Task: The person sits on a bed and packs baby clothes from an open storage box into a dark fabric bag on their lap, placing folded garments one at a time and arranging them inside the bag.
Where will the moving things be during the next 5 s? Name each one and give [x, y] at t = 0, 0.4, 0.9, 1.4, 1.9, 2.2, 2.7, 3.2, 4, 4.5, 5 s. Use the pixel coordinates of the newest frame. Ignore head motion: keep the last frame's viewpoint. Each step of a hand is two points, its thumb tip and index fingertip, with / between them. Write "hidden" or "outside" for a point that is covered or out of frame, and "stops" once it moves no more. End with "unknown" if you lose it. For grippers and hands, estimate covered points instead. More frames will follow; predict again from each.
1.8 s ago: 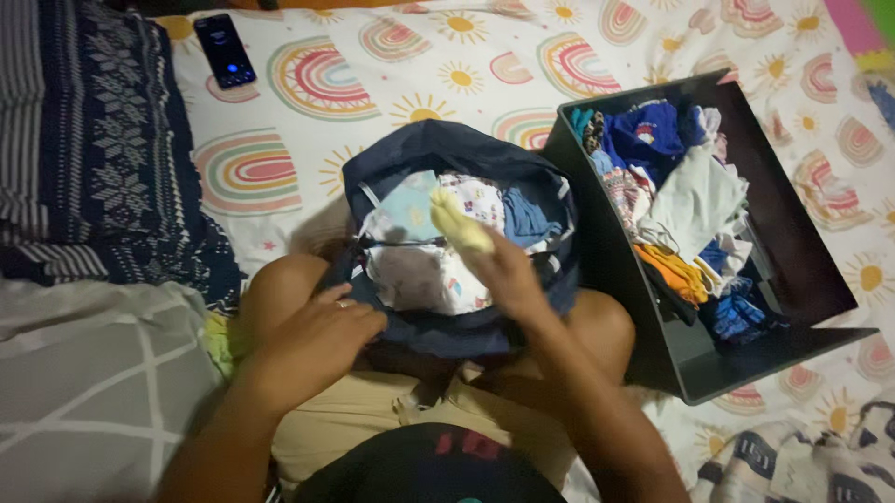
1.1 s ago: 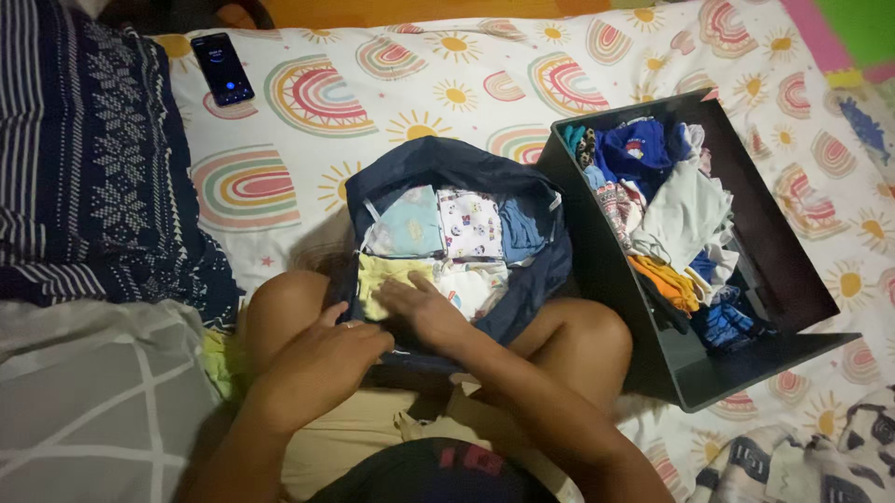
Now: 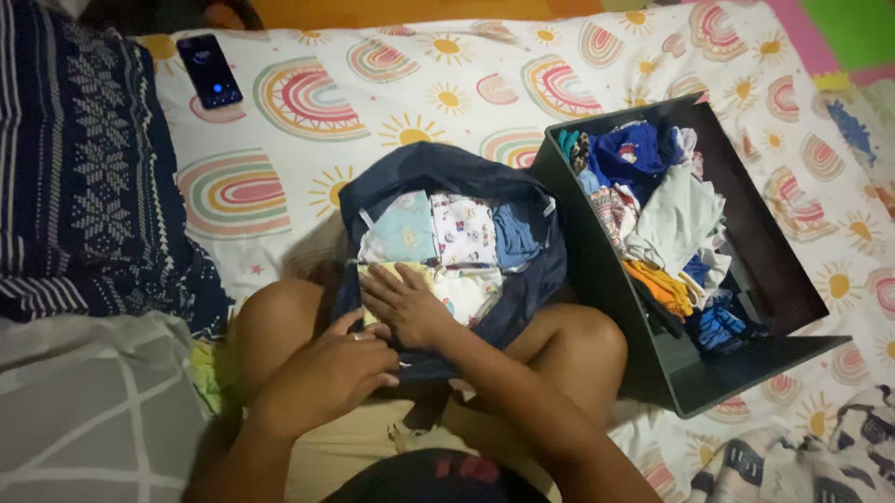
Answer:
dark navy fabric bag: [450, 263] [449, 277] [448, 276] [456, 285] [447, 281] [444, 280] [443, 278] [438, 283] [443, 274] stops
left hand: [391, 384]/[393, 371] [388, 319]/[383, 265] [400, 142]/[403, 130] [384, 166]/[393, 145] [390, 177]/[398, 156] [402, 178]/[397, 161] [508, 210]/[525, 155] [514, 201]/[521, 199] [473, 253]/[468, 229] [487, 263]/[472, 229] [490, 267]/[482, 232]
right hand: [371, 329]/[361, 291] [423, 292]/[405, 264] [390, 262]/[389, 213] [377, 261]/[392, 232] [436, 236]/[448, 209] [443, 245]/[452, 213] [503, 238]/[511, 216] [501, 245]/[505, 240] [507, 247]/[512, 225] [498, 245]/[509, 225] [495, 265]/[503, 247]

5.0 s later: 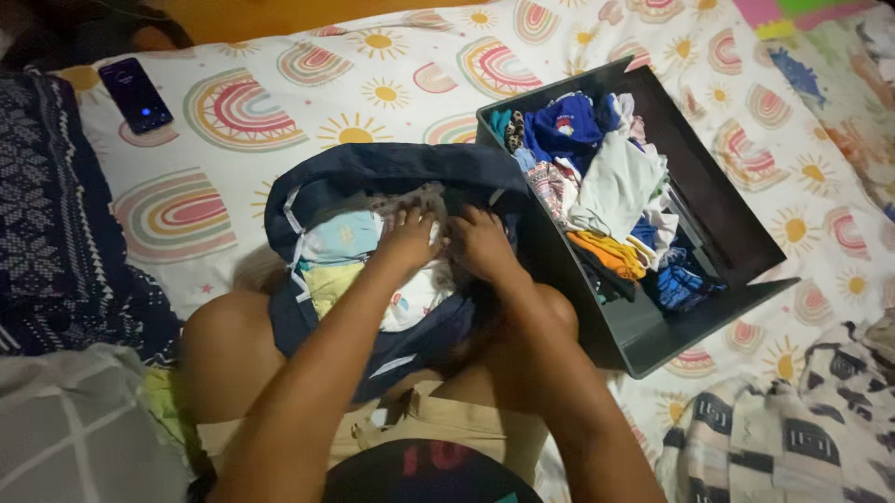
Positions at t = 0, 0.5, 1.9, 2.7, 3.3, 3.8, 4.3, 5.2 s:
white dinosaur-print baby shirt: [621, 182] [621, 182] [621, 182] [627, 184] [647, 184] [419, 275] [411, 272] [410, 277]
left hand: [444, 248]/[433, 214] [432, 330]/[459, 304] [380, 325]/[397, 271] [365, 263]/[369, 245] [360, 259]/[362, 240] [397, 270]/[406, 257] [380, 277]/[386, 244] [369, 296]/[369, 279]
right hand: [446, 245]/[453, 227] [513, 326]/[500, 317] [515, 319]/[510, 308] [589, 197]/[635, 189] [668, 205]/[650, 183] [480, 272]/[425, 267] [454, 264]/[448, 247] [445, 272]/[438, 261]

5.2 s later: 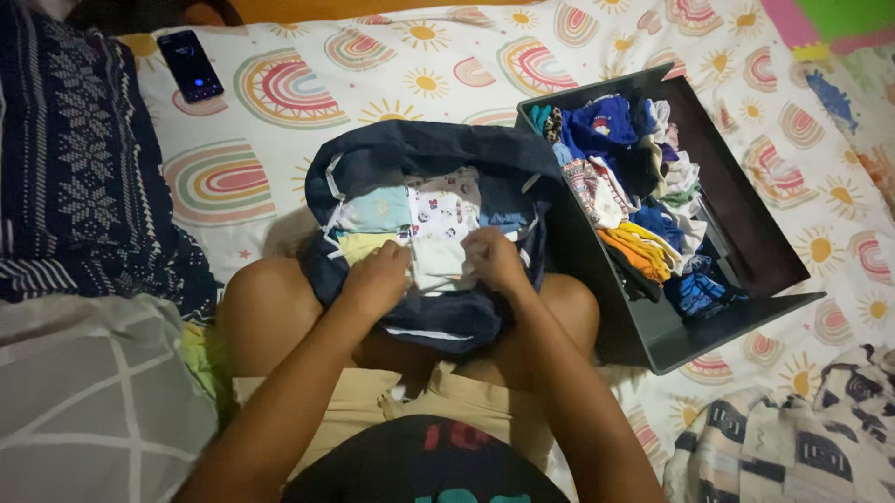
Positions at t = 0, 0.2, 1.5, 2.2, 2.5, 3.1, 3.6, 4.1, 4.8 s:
white dinosaur-print baby shirt: [442, 260] [446, 263] [461, 262] [454, 262] [467, 266] stops
pink and blue patterned striped garment: [585, 187] [585, 187] [585, 187] [585, 187] [585, 187] [585, 187] [579, 193] [591, 196] [557, 167]
left hand: [401, 277]/[402, 260] [384, 283]/[391, 266] [465, 276]/[481, 257] [462, 301]/[484, 277] [459, 296]/[478, 267] [302, 242]/[296, 250] [298, 188]/[297, 192] [381, 236]/[378, 234] [418, 266]/[422, 217]
right hand: [474, 258]/[468, 247] [475, 257]/[471, 246] [507, 260]/[538, 250] [558, 261]/[558, 256] [563, 255]/[571, 251] [587, 203]/[600, 195] [585, 228]/[585, 210] [609, 213]/[610, 208] [576, 238]/[567, 230]

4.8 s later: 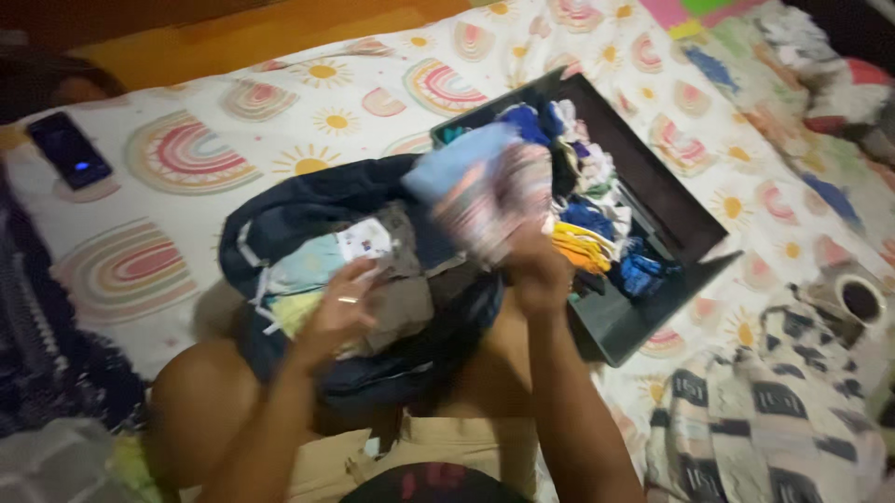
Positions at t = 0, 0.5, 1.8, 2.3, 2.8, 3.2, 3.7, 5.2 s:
dark navy fabric bag: [361, 277] [361, 277] [361, 277] [361, 277] [361, 277] [376, 273] stops
pink and blue patterned striped garment: [487, 193] [373, 289] [355, 378] [336, 405] [341, 330] [432, 265] [439, 257] [446, 267]
left hand: [365, 315]/[362, 262] [354, 328]/[341, 282] [331, 425]/[313, 378] [316, 418]/[304, 378] [323, 347]/[314, 316] [422, 269]/[403, 247] [425, 249]/[438, 226] [464, 295]/[468, 280]
right hand: [515, 261]/[506, 254] [415, 328]/[442, 285] [395, 415]/[367, 349] [377, 424]/[352, 371] [487, 299]/[521, 255] [517, 295]/[524, 282] [526, 279]/[534, 270] [511, 271]/[517, 274]

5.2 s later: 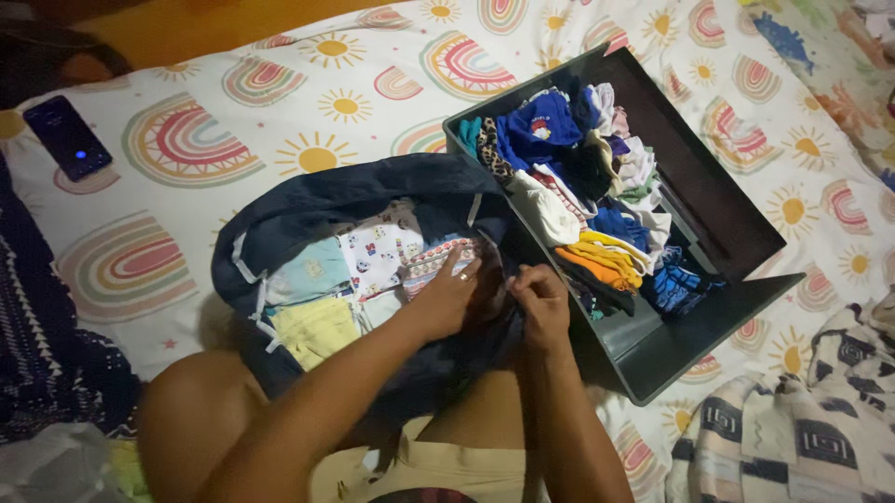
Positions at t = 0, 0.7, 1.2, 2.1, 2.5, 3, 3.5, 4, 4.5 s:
dark navy fabric bag: [366, 282] [371, 286] [374, 282] [374, 286] [391, 293] [349, 293] stops
plain white baby garment: [543, 210] [543, 210] [543, 210] [543, 210] [543, 210] [540, 192] [530, 201] [559, 202] [560, 187]
left hand: [463, 306]/[469, 288] [479, 307]/[483, 285] [461, 262]/[468, 225] [315, 241]/[322, 225] [348, 280]/[329, 238] [257, 240]/[242, 215] [279, 260]/[279, 239] [275, 264]/[280, 247] [354, 318]/[364, 252]
right hand: [516, 285]/[522, 289] [527, 286]/[534, 290] [524, 280]/[529, 283] [513, 282]/[520, 285] [518, 283]/[524, 284] [556, 216]/[566, 210] [538, 208]/[544, 201] [586, 208]/[616, 195] [602, 266]/[619, 236]

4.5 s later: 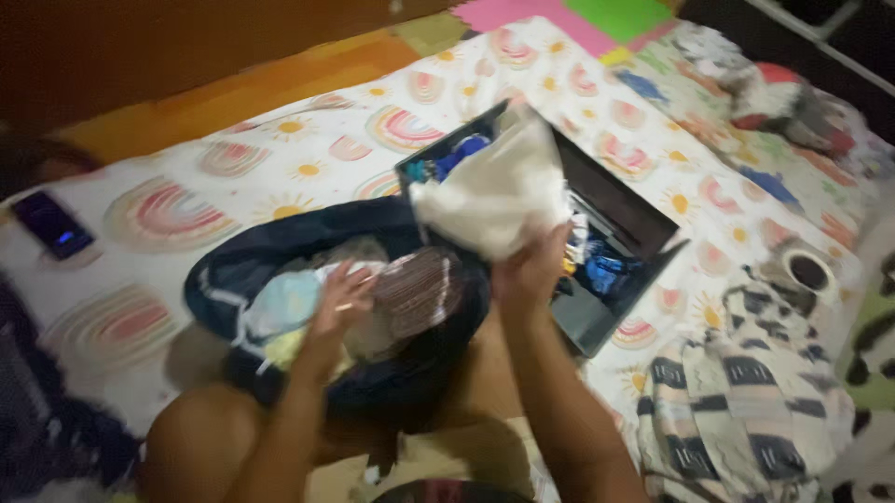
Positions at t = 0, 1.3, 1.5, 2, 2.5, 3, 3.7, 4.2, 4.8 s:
plain white baby garment: [496, 189] [350, 387] [360, 379] [344, 396] [384, 370] [334, 288] [304, 339] [307, 340] [320, 334]
left hand: [352, 305]/[351, 260] [329, 429]/[321, 383] [351, 417]/[335, 388] [335, 409]/[335, 389] [350, 412]/[323, 374] [300, 384]/[280, 358] [234, 394]/[243, 397] [251, 383]/[253, 385] [261, 370]/[261, 364]
right hand: [532, 224]/[541, 205] [380, 377]/[405, 345] [389, 370]/[422, 341] [375, 412]/[378, 392] [394, 389]/[413, 342] [348, 313]/[370, 278] [312, 354]/[352, 311] [337, 372]/[288, 365] [324, 389]/[295, 357]

